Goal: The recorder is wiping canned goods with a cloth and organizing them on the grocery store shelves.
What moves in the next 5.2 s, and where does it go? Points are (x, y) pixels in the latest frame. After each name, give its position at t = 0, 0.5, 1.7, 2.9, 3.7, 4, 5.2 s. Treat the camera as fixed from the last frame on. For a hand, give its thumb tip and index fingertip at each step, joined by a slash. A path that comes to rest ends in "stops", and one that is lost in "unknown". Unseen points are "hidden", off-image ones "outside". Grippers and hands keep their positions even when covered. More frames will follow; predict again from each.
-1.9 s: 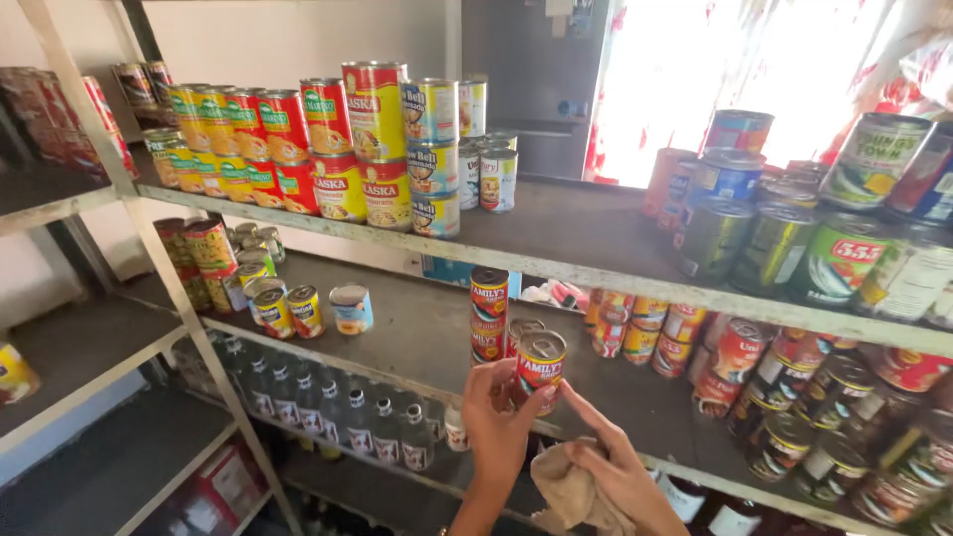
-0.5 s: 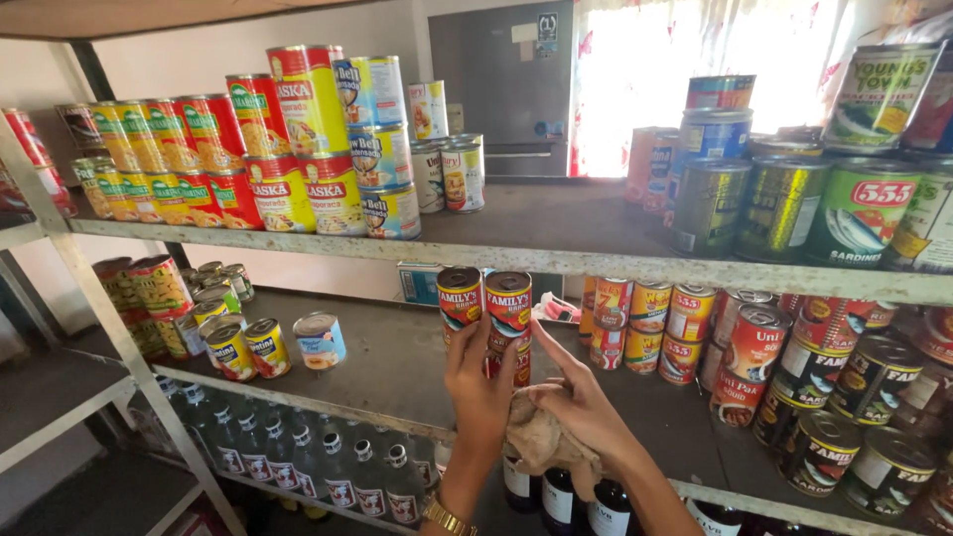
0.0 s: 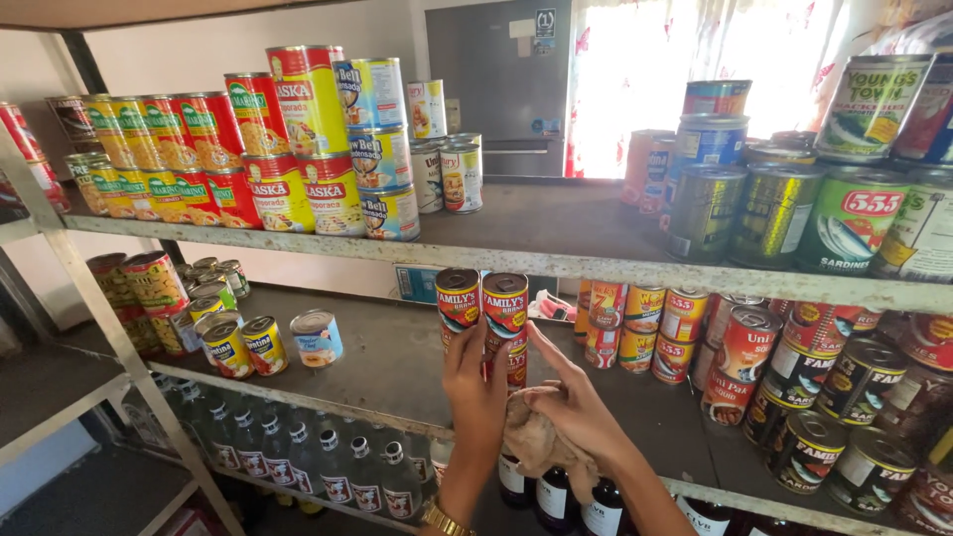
red Family's sardine can: (505, 307) (523, 300) stops
beige wiping cloth: (539, 436) (667, 513) outside outside outside outside outside
black Family's sardine can: (804, 451) (804, 451) (804, 451) outside outside outside outside
left hand: (502, 347)/(481, 315) (582, 387)/(579, 378) (818, 480)/(804, 439) outside outside outside outside
right hand: (532, 400)/(530, 323) (654, 456)/(636, 441) (876, 524)/(864, 468) outside outside outside outside

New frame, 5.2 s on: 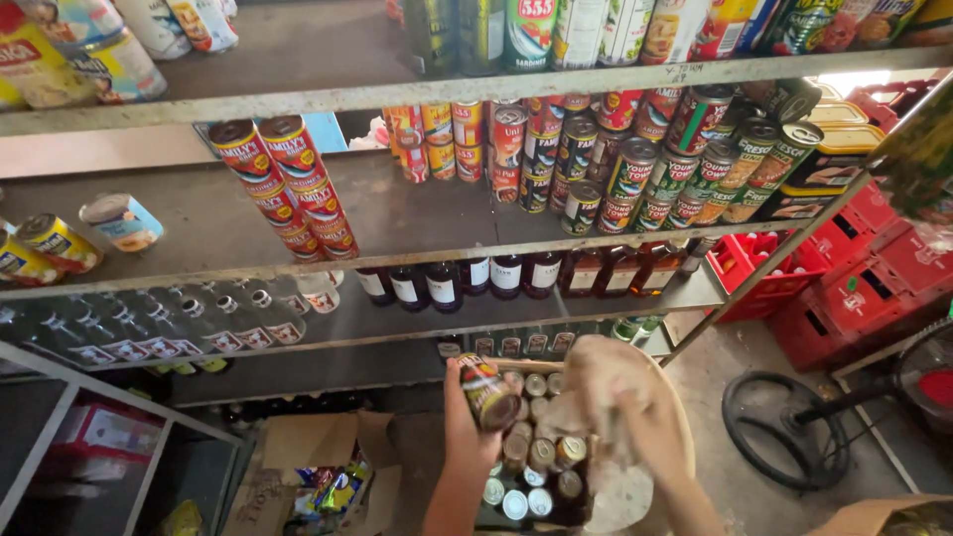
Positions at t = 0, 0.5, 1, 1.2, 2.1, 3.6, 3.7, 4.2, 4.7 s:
beige wiping cloth: (593, 399) (567, 407) (540, 420) (556, 396) (507, 387) (544, 400) (534, 408) (549, 404) (551, 394)
black Family's sardine can: (487, 393) (518, 400) (502, 390) (511, 399) hidden (523, 409) (512, 404) (527, 407) (519, 411)
left hand: (452, 365)/(477, 366) (477, 383)/(508, 376) (469, 367)/(495, 361) (475, 377)/(498, 370) (498, 374)/(515, 367) (511, 380)/(521, 375) (496, 374)/(505, 368) (521, 387)/(528, 385) (513, 393)/(522, 387)
right hand: (610, 386)/(599, 357) (557, 426)/(549, 402) (548, 442)/(521, 421) (553, 416)/(534, 390) (502, 407)/(497, 367) (553, 363)/(532, 346) (545, 386)/(539, 359) (565, 370)/(540, 354) (560, 383)/(548, 347)

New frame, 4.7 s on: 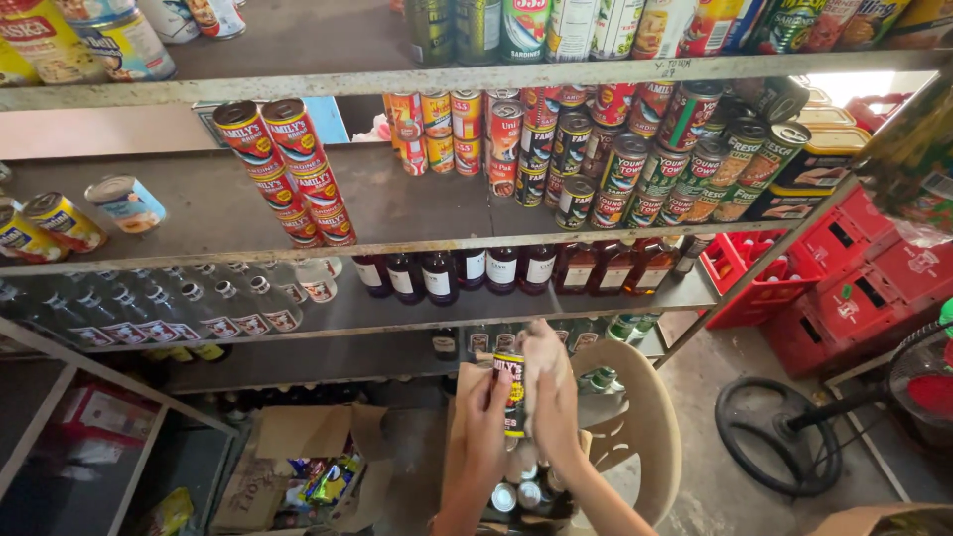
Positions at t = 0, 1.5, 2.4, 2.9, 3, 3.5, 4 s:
beige wiping cloth: (539, 372) (546, 380) (523, 402) (523, 401) (530, 399) (489, 382) (541, 359)
black Family's sardine can: (509, 393) (517, 414) (494, 398) (491, 385) (487, 382) (499, 385) (510, 387)
left hand: (504, 376)/(513, 372) (536, 441)/(516, 382) (469, 372)/(502, 362) (517, 408)/(469, 360) (475, 366)/(499, 366) (482, 392)/(492, 364) (483, 367)/(504, 359)
right hand: (548, 361)/(538, 327) (529, 395)/(532, 381) (518, 445)/(501, 418) (513, 428)/(502, 412) (529, 436)/(507, 424) (493, 402)/(481, 375) (552, 353)/(548, 317)

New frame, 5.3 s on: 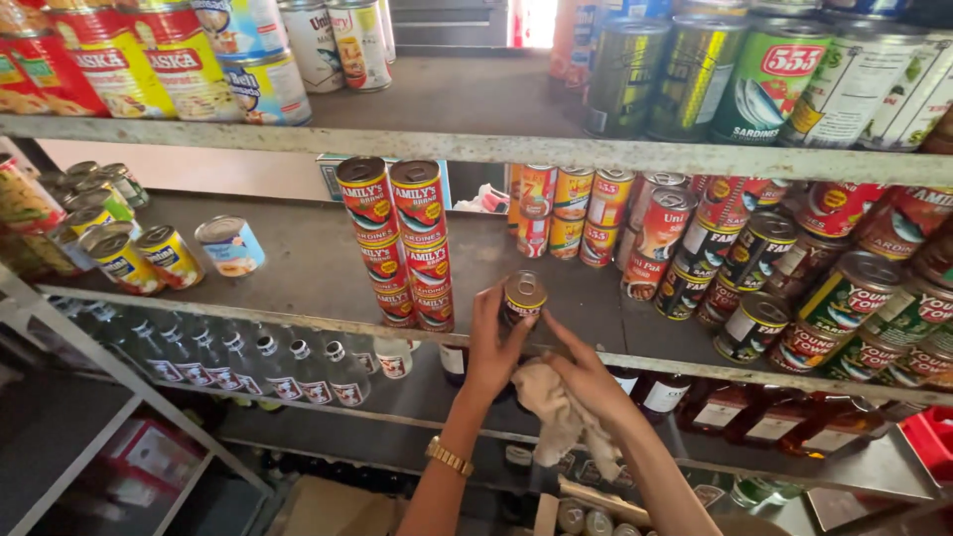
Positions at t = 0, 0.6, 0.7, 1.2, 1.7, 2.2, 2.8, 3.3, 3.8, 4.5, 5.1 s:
beige wiping cloth: (560, 417) (536, 421) (532, 419) (531, 414) (565, 425) (755, 447) (904, 535) outside outside outside outside
black Family's sardine can: (521, 302) (485, 304) stops
black Family's sardine can: (750, 328) (750, 328) (750, 328) (750, 328) (750, 328) (753, 328) (767, 418) (716, 492) outside outside outside
left hand: (531, 317)/(506, 278) (481, 334)/(468, 310) (474, 345)/(460, 315) (471, 339)/(456, 314) (509, 356)/(499, 339) (744, 344)/(737, 314) (809, 456)/(782, 386) outside outside outside outside
right hand: (545, 354)/(544, 309) (510, 367)/(508, 316) (505, 365)/(502, 315) (500, 363)/(493, 310) (551, 373)/(548, 326) (778, 393)/(797, 355) outside outside outside outside outside

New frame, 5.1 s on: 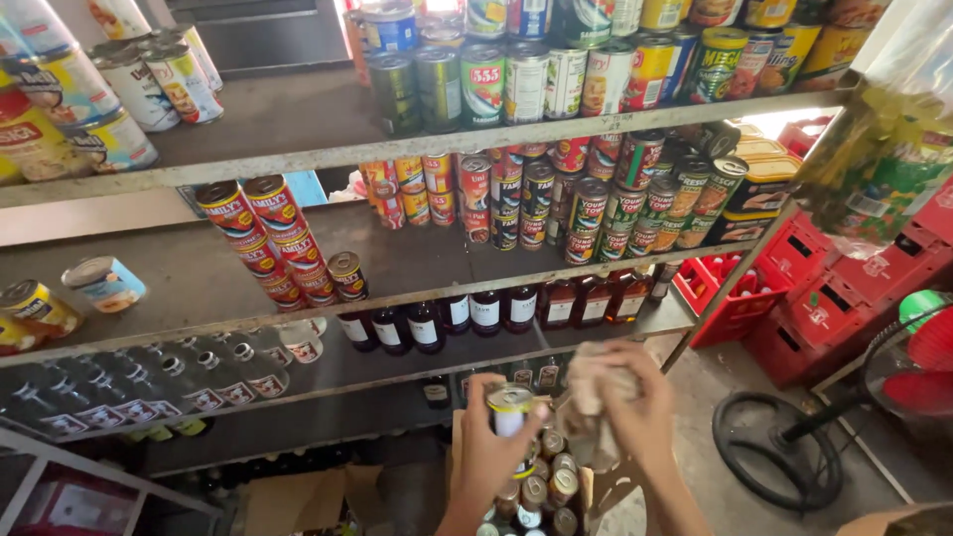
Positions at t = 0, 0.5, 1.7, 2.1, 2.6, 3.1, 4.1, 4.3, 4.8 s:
beige wiping cloth: (593, 402) (545, 407) (546, 424) (496, 412) (522, 417) (549, 410) (527, 397) (550, 400) (544, 420)
black Family's sardine can: (509, 412) (503, 404) (499, 412) (496, 402) (493, 389) (520, 418) (522, 427) stops
left hand: (545, 414)/(514, 391) (471, 369)/(504, 374) (459, 378)/(486, 378) (485, 392)/(511, 388) (475, 383)/(485, 375) (487, 388)/(512, 382) (499, 409)/(516, 402) (516, 405)/(517, 400) (508, 399)/(522, 397)
right hand: (602, 380)/(598, 364) (537, 417)/(546, 396) (542, 437)/(550, 425) (498, 432)/(494, 377) (539, 400)/(532, 370) (552, 365)/(531, 369) (524, 408)/(524, 373) (548, 379)/(537, 353) (544, 388)/(543, 353)

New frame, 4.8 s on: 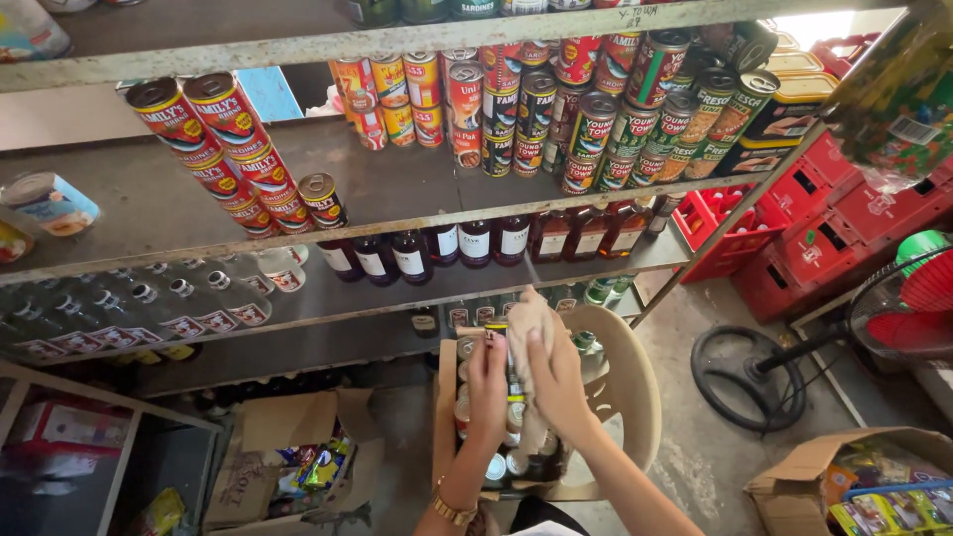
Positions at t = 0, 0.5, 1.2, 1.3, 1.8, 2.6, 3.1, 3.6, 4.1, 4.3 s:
beige wiping cloth: (532, 365) (552, 357) (556, 363) (571, 358) (536, 363) (539, 346) (482, 365) (516, 384) stops
black Family's sardine can: (503, 365) (503, 356) (504, 392) (502, 383) (513, 384) (503, 383) (497, 382) (492, 381) (495, 391) (490, 384)
left hand: (494, 340)/(509, 337) (476, 339)/(501, 340) (515, 377)/(513, 365) (527, 390)/(489, 352) (536, 394)/(500, 346) (524, 400)/(497, 359) (489, 373)/(473, 344) (455, 358)/(485, 353) (475, 362)/(491, 362) (484, 360)/(491, 355)
right hand: (534, 332)/(534, 295) (564, 333)/(558, 308) (553, 334)/(562, 322) (572, 330)/(571, 319) (538, 372)/(536, 345) (531, 358)/(535, 338) (490, 383)/(492, 341) (524, 351)/(506, 351) (524, 343)/(510, 335) (526, 355)/(512, 339)

